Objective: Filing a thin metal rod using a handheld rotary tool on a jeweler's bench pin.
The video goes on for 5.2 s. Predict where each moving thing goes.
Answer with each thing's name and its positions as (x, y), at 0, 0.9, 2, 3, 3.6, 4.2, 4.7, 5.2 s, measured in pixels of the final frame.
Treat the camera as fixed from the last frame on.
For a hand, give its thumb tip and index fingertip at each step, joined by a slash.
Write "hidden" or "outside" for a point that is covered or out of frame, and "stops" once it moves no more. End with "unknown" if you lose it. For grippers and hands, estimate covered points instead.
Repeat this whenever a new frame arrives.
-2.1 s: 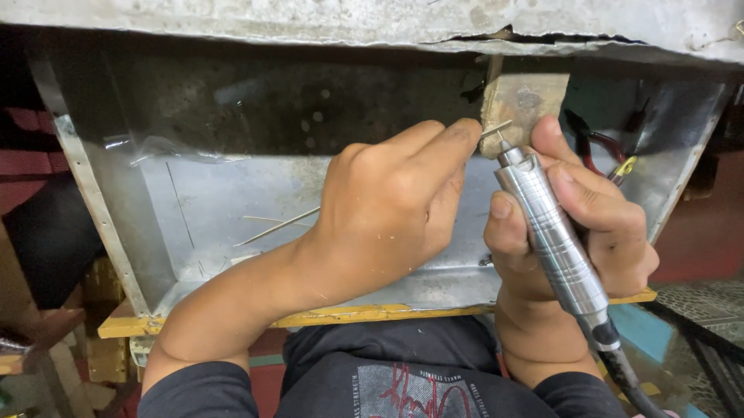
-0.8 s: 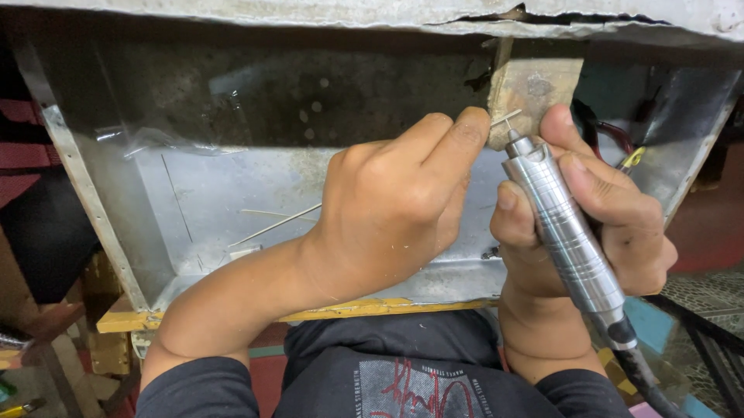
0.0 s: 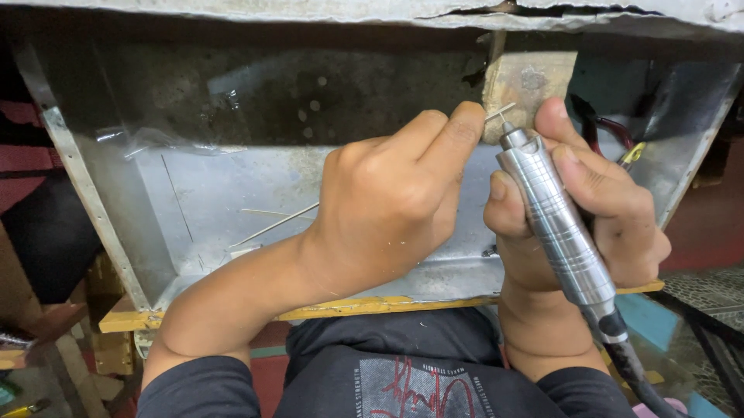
left hand: (431, 156)/(472, 114) (427, 155)/(472, 116) (463, 139)/(477, 142) (441, 147)/(476, 125) (435, 150)/(475, 123) (427, 149)/(474, 124) (432, 147)/(472, 129) (426, 157)/(471, 120)

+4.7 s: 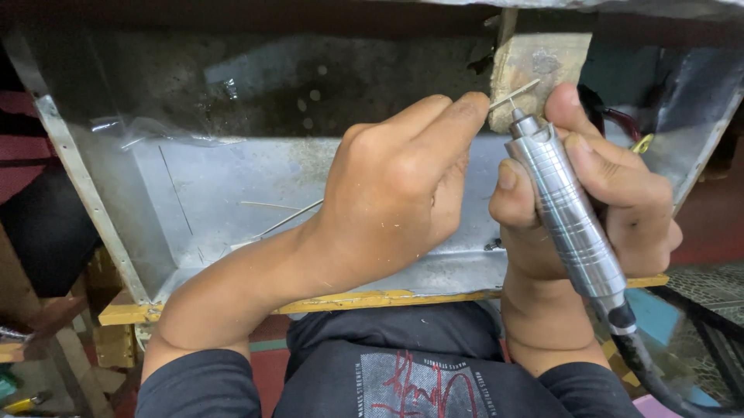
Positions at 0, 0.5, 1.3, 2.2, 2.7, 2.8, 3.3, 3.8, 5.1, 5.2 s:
left hand: (437, 136)/(479, 117) (430, 147)/(478, 108) (454, 137)/(478, 127) (442, 141)/(479, 106) (440, 139)/(481, 107) (438, 141)/(481, 107) (431, 146)/(478, 107) (437, 140)/(481, 109) (450, 143)/(481, 113) (467, 127)/(461, 148)
right hand: (510, 168)/(576, 160) (506, 160)/(576, 158) (505, 175)/(572, 158) (498, 169)/(570, 162) (501, 179)/(570, 161) (501, 178)/(569, 161) (498, 169)/(569, 160) (504, 176)/(573, 161) (511, 181)/(580, 161) (517, 183)/(580, 162)

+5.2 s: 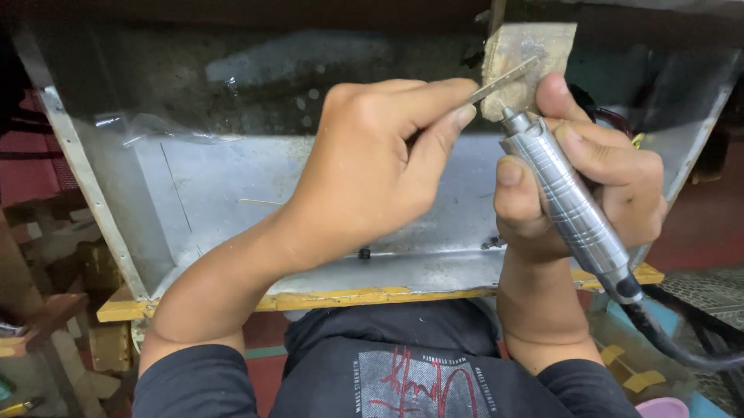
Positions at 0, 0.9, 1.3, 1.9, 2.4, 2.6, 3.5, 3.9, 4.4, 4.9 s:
thin metal rod: (502, 80) (504, 73) (512, 78) (513, 76) (513, 77) (513, 77) (513, 77) (514, 77) (515, 77) (518, 70)
silver rotary tool handpiece: (566, 204) (550, 197) (548, 198) (549, 198) (553, 200) (555, 199) stops
left hand: (462, 109)/(456, 131) (459, 108)/(459, 134) (433, 122)/(468, 97) (433, 122)/(470, 95) (431, 133)/(470, 93) (431, 134)/(471, 92) (437, 125)/(472, 91) (430, 131)/(472, 91) (430, 133)/(473, 88) (462, 115)/(466, 132)
right hand: (510, 162)/(570, 143) (503, 159)/(566, 149) (492, 166)/(559, 151) (487, 168)/(558, 150) (490, 162)/(557, 143) (491, 160)/(558, 141) (497, 160)/(563, 147) (494, 156)/(561, 144) (496, 147)/(561, 138) (495, 154)/(560, 142)

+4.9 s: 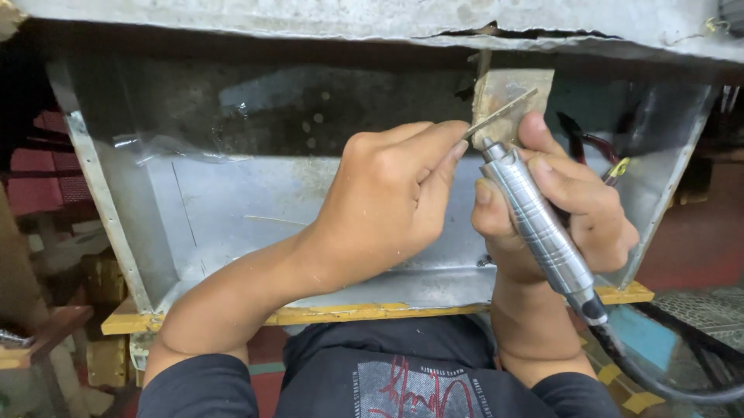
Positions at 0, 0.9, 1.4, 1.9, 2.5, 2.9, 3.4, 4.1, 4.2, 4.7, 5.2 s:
silver rotary tool handpiece: (539, 226) (531, 226) (533, 227) (533, 226) (534, 225) (537, 225) (606, 247) (542, 232) (537, 229) (533, 223) (530, 223)
left hand: (451, 150)/(455, 164) (430, 158)/(452, 157) (428, 164)/(460, 136) (434, 160)/(459, 150) (430, 161)/(462, 137) (430, 163)/(462, 137) (450, 153)/(461, 153) (461, 144)/(457, 169) (458, 145)/(452, 167) (444, 149)/(462, 146) (441, 147)/(458, 148)
right hand: (481, 185)/(539, 175) (476, 195)/(532, 176) (474, 197)/(533, 175) (476, 186)/(533, 177) (477, 178)/(531, 177) (474, 176)/(534, 178) (559, 218)/(596, 195) (486, 199)/(542, 177) (480, 197)/(535, 176) (478, 195)/(530, 173) (478, 188)/(528, 171)

